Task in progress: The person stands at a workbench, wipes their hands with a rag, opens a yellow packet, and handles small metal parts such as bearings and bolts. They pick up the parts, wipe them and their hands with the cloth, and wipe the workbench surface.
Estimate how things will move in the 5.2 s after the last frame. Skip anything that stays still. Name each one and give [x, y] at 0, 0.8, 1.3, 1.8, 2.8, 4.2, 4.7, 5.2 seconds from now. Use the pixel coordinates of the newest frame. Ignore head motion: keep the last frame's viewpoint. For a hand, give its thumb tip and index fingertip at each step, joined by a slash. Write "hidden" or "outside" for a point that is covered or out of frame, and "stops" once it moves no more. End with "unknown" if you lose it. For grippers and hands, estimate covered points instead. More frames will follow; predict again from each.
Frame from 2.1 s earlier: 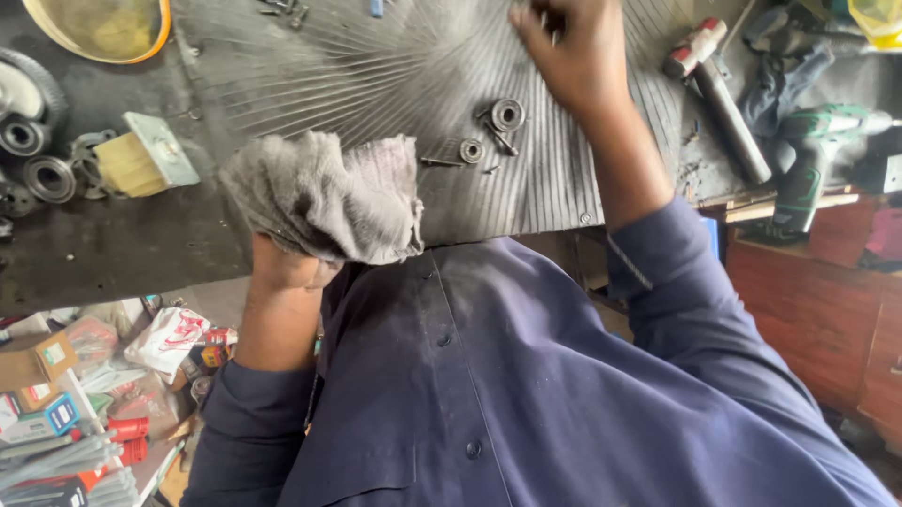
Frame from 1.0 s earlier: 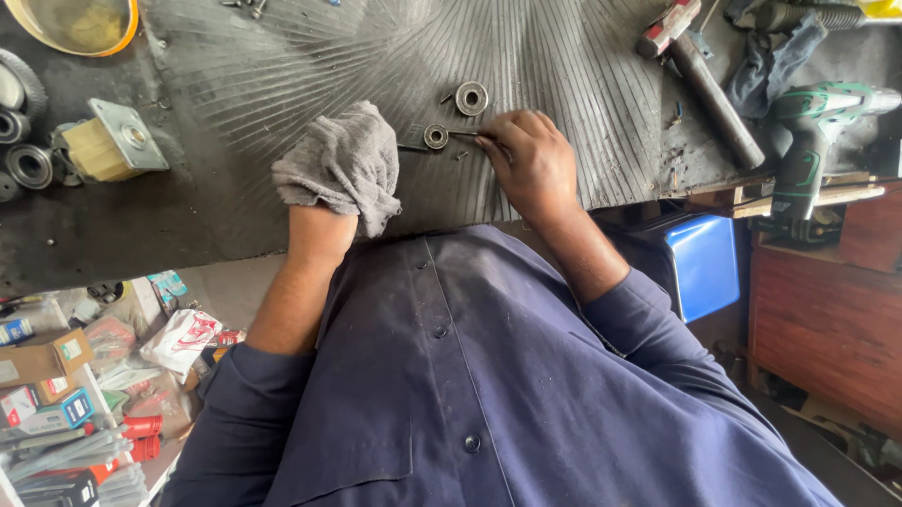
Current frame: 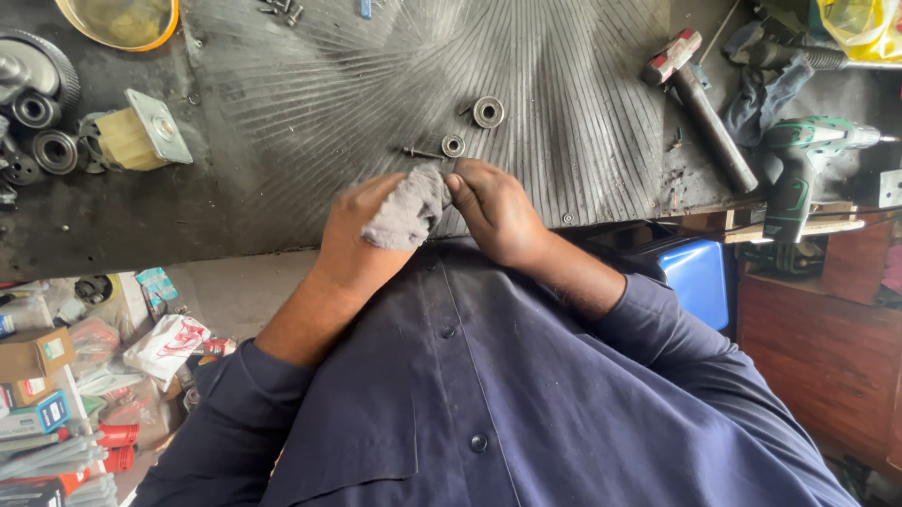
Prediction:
grey cloth rag: [409, 207] [252, 231] [218, 237] [178, 194] [286, 176] [231, 193] [215, 229] [192, 229]
long dark bolt: [421, 152] [421, 152] [421, 152] [421, 152] hidden [274, 161] hidden hidden
left hand: [426, 205]/[420, 196] [282, 199]/[290, 233] [261, 232]/[256, 227] [233, 209]/[211, 187] [327, 183]/[328, 156] [248, 167]/[232, 163] [259, 239]/[247, 211] [226, 224]/[226, 205]
right hand: [446, 183]/[454, 193] [315, 56]/[313, 37] unknown

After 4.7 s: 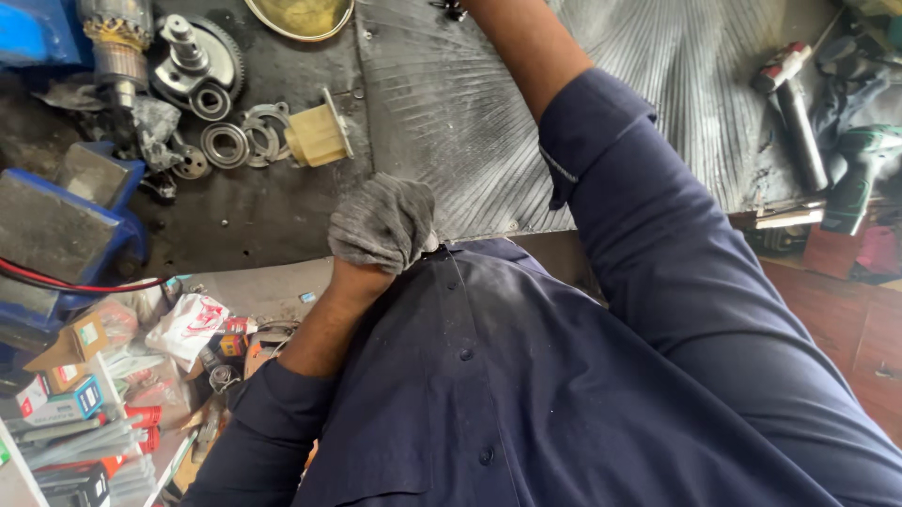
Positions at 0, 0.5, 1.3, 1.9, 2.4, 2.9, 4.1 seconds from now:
grey cloth rag: [383, 223] [397, 230] [560, 142] [561, 171] [534, 174] [577, 176] [612, 194]
steel pin: hidden hidden hidden hidden [642, 42] [610, 39] hidden
left hand: [424, 232]/[415, 205] [429, 222]/[431, 203] [540, 182]/[534, 141] [549, 164]/[523, 139] [522, 156]/[505, 135] [545, 155]/[542, 132] [589, 199]/[592, 185]

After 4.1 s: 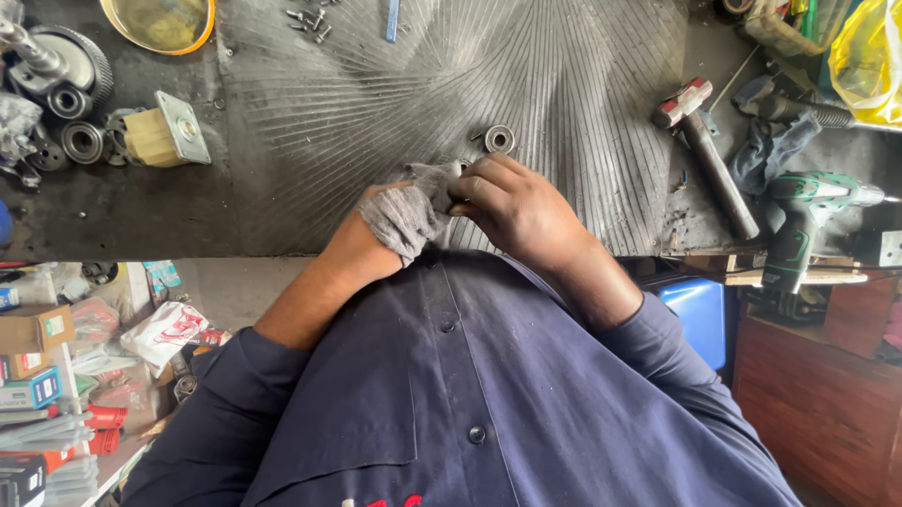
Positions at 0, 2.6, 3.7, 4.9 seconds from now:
grey cloth rag: [409, 211] [357, 199] stops
small dark screw: [472, 194] [472, 194] [504, 181] [459, 189]
left hand: [436, 223]/[440, 209] [382, 92]/[383, 89] [483, 155]/[479, 149] [453, 195]/[447, 185]
right hand: [454, 215]/[457, 190] [467, 218]/[478, 206] [505, 194]/[508, 179] [468, 197]/[469, 186]

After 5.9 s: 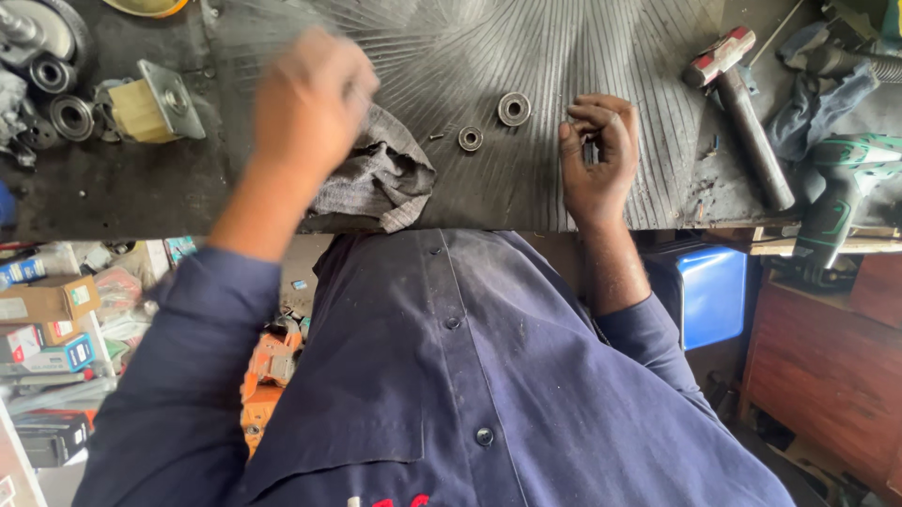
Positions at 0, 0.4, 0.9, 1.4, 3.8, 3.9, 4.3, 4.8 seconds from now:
larger ball bearing: [514, 108] [514, 108] [514, 108] [514, 108] [433, 179] [417, 172] [371, 150] [381, 151]
left hand: [364, 73]/[356, 76] [424, 130]/[415, 133] unknown
right hand: [562, 124]/[570, 113] [561, 129]/[567, 118] [555, 129]/[561, 118] [546, 134]/[556, 129] [438, 175]/[422, 156] [423, 171]/[406, 150] [360, 173]/[357, 133] [368, 173]/[378, 129]

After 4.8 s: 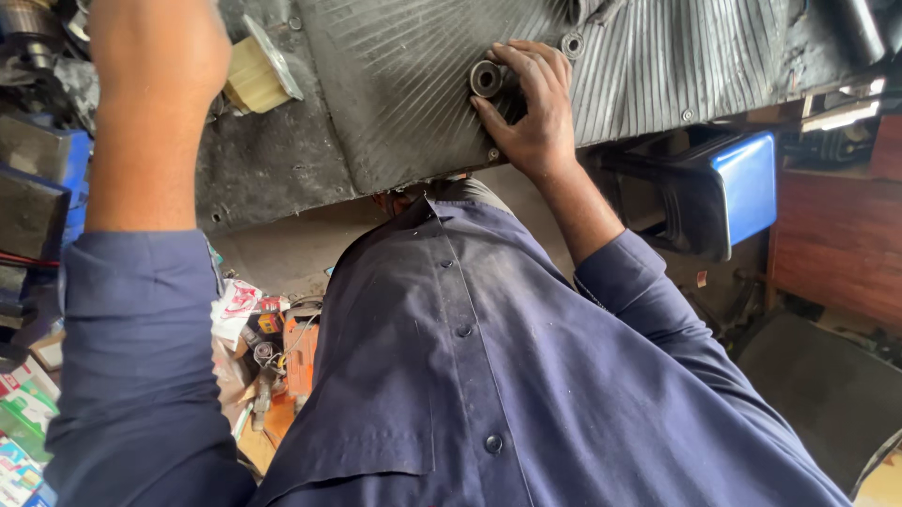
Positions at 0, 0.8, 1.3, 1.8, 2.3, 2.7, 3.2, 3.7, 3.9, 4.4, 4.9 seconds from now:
larger ball bearing: [486, 79] [492, 85] [497, 83] [498, 85] [496, 86] [498, 84] [499, 85] [497, 84] [501, 85] [510, 77] [508, 79]
blue toothbrush: hidden [464, 99] [479, 108] [479, 101] [488, 113] [486, 111] [479, 104] [482, 113] [474, 114] [453, 97] [492, 98]
left hand: [173, 4]/[186, 3] [430, 145]/[449, 104] [440, 156]/[468, 117] [445, 157]/[477, 115] [441, 163]/[472, 118] [435, 161]/[467, 118] [436, 158]/[467, 119] [431, 169]/[460, 126] [426, 164]/[456, 124] [418, 155]/[444, 111] [447, 152]/[477, 108]
right hand: [480, 104]/[499, 48] [486, 111]/[520, 30] [491, 111]/[532, 26] [491, 114]/[539, 22] [489, 118]/[542, 24] [489, 113]/[550, 27] [488, 112]/[550, 28] [490, 112]/[545, 30] [489, 112]/[549, 32] [506, 103]/[531, 37] [497, 106]/[557, 20]

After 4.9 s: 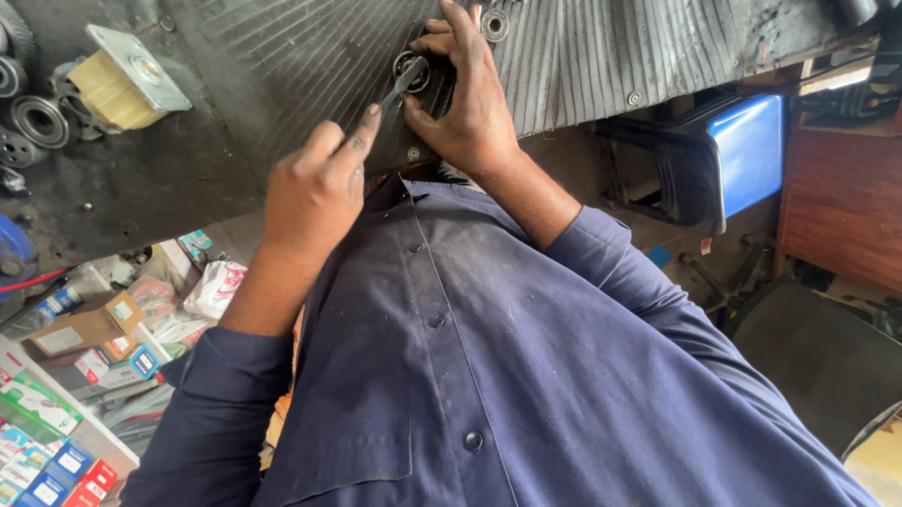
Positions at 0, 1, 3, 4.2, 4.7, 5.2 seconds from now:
grey cloth rag: hidden hidden hidden [365, 234] [292, 261] [269, 310]
larger ball bearing: [411, 70] [411, 73] [636, 44] [482, 179] [395, 284] [387, 336]
blue toothbrush: [393, 94] [370, 87] hidden [334, 138] hidden hidden
left hand: [352, 156]/[373, 108] [334, 148]/[363, 102] unknown
right hand: [412, 98]/[451, 1] [410, 101]/[448, 3] [669, 53]/outside [515, 186]/[467, 98] [416, 297]/[398, 222] [407, 356]/[395, 274]

